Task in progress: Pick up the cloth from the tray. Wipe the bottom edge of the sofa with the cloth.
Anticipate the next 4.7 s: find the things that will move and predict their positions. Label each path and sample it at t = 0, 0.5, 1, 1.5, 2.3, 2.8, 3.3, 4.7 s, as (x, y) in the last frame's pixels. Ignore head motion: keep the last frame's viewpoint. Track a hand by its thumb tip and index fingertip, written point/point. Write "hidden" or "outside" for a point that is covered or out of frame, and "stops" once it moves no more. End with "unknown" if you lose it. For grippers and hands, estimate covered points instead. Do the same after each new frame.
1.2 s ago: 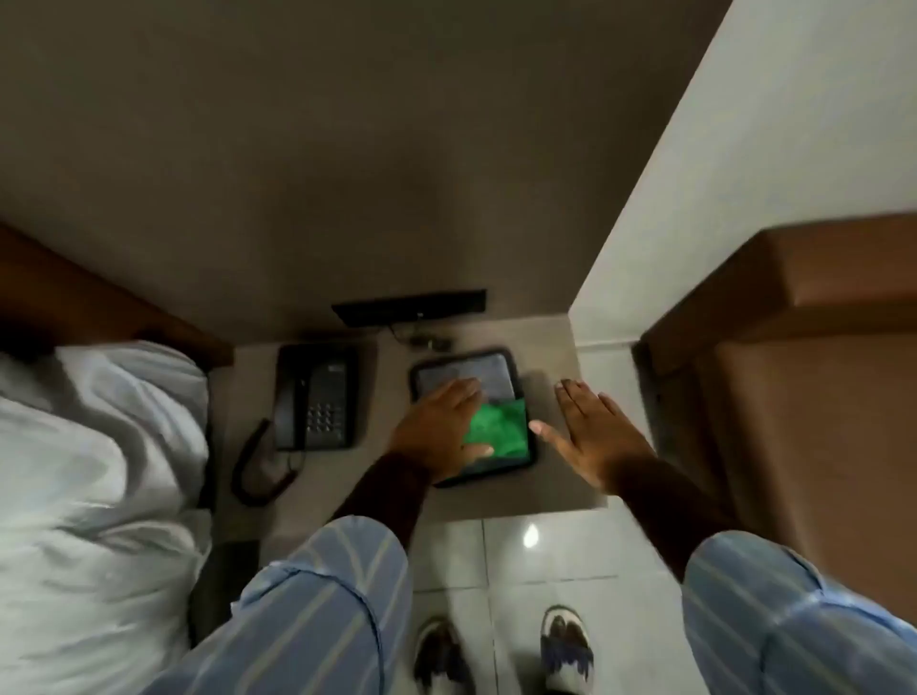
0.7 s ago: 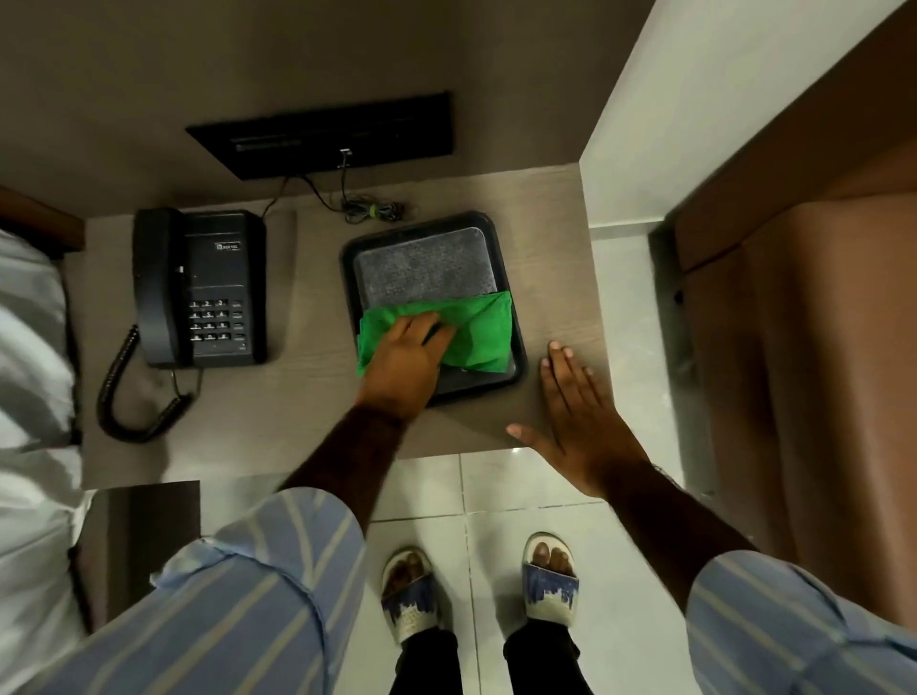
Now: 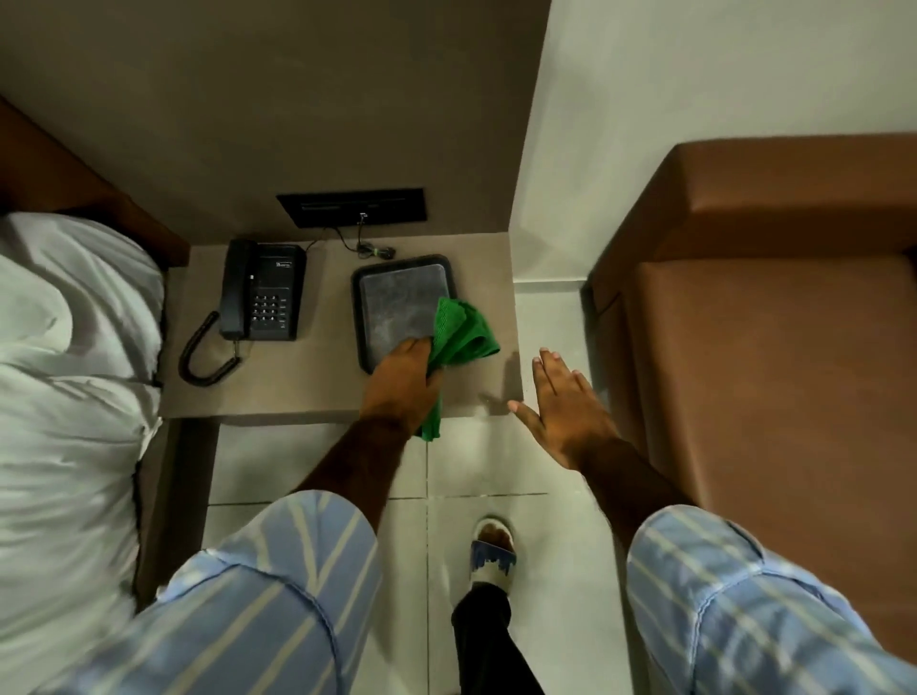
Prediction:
green cloth: (453, 344) (556, 524) (614, 580) (640, 545) (630, 563) (636, 610) (644, 652) (646, 590)
left hand: (441, 366)/(431, 352) (557, 545)/(547, 537) (617, 583)/(608, 581) (651, 575)/(649, 564) (639, 575)/(634, 570) (644, 625)/(644, 624) (651, 670)/(650, 668) (651, 614)/(658, 612)
right hand: (513, 398)/(539, 353) (670, 565)/(700, 523) (710, 571)/(739, 534) stops

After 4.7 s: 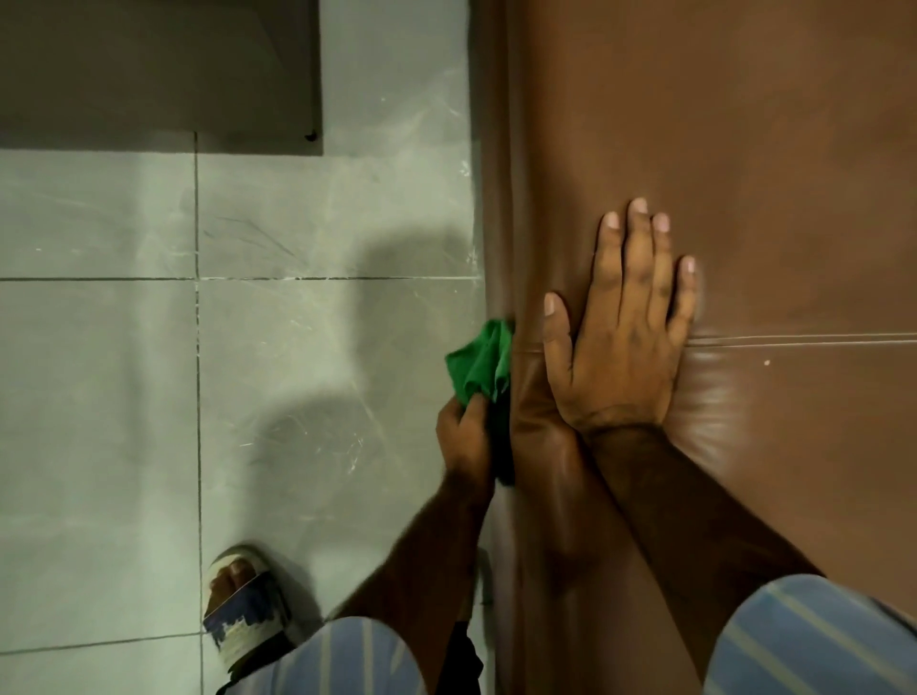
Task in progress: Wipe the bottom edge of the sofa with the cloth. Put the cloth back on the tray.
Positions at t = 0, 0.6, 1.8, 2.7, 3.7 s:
green cloth: (486, 373) (477, 382) (477, 326) (292, 312) outside
left hand: (486, 402)/(499, 402) (483, 394)/(484, 396) (486, 343)/(484, 338) (257, 357)/(262, 361) outside
right hand: (561, 287)/(631, 215) (558, 290)/(629, 218) (556, 293)/(631, 218) (493, 161)/(576, 146) outside

